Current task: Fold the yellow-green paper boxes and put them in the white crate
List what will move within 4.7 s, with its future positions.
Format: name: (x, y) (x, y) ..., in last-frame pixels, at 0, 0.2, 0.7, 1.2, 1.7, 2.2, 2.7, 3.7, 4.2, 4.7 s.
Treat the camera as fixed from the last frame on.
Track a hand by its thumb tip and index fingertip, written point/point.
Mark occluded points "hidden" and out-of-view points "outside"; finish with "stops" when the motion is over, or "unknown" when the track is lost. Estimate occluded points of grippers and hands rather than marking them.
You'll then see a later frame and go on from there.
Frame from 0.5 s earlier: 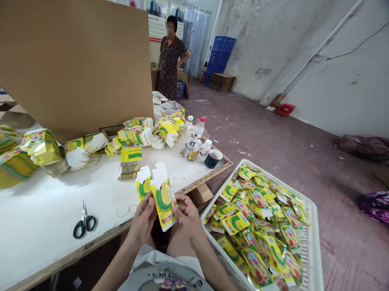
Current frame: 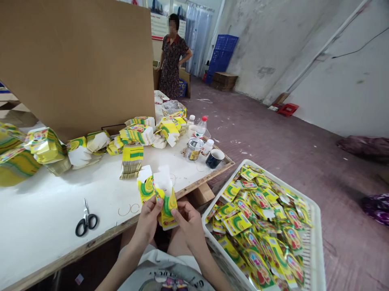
yellow-green paper box: (167, 202) (170, 202) (176, 215) (175, 217) (175, 218) (179, 220) (226, 217) hidden hidden hidden
yellow-green paper box: (146, 186) (146, 186) (146, 186) (146, 186) (146, 186) (146, 186) (149, 185) (166, 198) (164, 208) (168, 205)
left hand: (164, 198)/(167, 195) (168, 199)/(166, 192) (175, 215)/(173, 199) (174, 213)/(174, 196) (174, 213)/(176, 194) (178, 216)/(178, 198) (156, 203)/(156, 189) (160, 202)/(159, 189) (162, 211)/(170, 200) (167, 202)/(166, 195)
right hand: (172, 209)/(172, 206) (174, 208)/(175, 211) (183, 202)/(180, 199) (189, 198)/(183, 197) (179, 208)/(180, 197) (188, 204)/(184, 198) (227, 226)/(220, 217) (177, 201)/(176, 198) (173, 206)/(174, 205) (174, 210)/(175, 213)

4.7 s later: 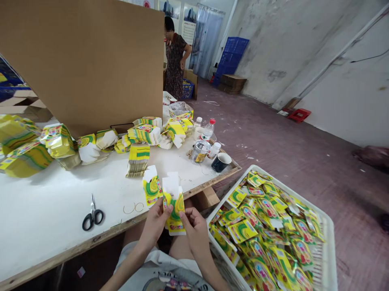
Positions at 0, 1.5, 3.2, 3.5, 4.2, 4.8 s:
yellow-green paper box: (174, 207) (184, 225) hidden hidden hidden hidden
yellow-green paper box: (152, 187) (152, 187) hidden (195, 202) (192, 220) (204, 241)
left hand: (172, 204)/(171, 196) (183, 220)/(184, 203) unknown
right hand: (179, 212)/(180, 215) (185, 215)/(183, 203) (207, 212)/(199, 214) (198, 212)/(196, 209) (194, 221)/(196, 227) (208, 223)/(204, 227)

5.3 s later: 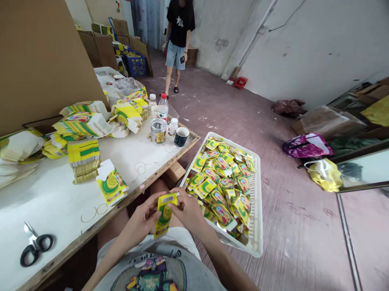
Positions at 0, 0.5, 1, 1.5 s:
yellow-green paper box: (165, 213) (163, 213) (208, 208) hidden
left hand: (164, 211)/(167, 193) (165, 212)/(167, 192) (181, 211)/(178, 189) (169, 201)/(168, 191)
right hand: (170, 206)/(168, 194) (170, 205)/(168, 194) (209, 203)/(206, 193) (241, 230)/(237, 228)

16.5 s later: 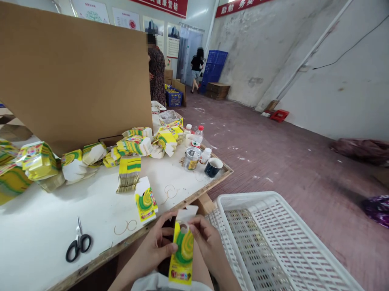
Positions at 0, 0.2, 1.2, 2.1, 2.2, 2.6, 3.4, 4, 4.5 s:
yellow-green paper box: (183, 248) (180, 240) (198, 240) (237, 218) stops
yellow-green paper box: (146, 201) (146, 201) (146, 201) (162, 218) (164, 222) (168, 219) (178, 240) (177, 244) (183, 245)
left hand: (179, 245)/(177, 213) (179, 235)/(177, 216) (181, 234)/(182, 214) (154, 215)/(160, 209) (158, 216)/(165, 214) (165, 216)/(165, 209) (176, 234)/(178, 215) (176, 235)/(178, 215) (183, 238)/(183, 219)
right hand: (191, 223)/(189, 224) (199, 216)/(191, 210) (208, 222)/(201, 218) (173, 220)/(173, 217) (173, 222)/(172, 219) (173, 222)/(174, 226) (187, 222)/(183, 215) (180, 231)/(181, 218) (186, 222)/(184, 219)

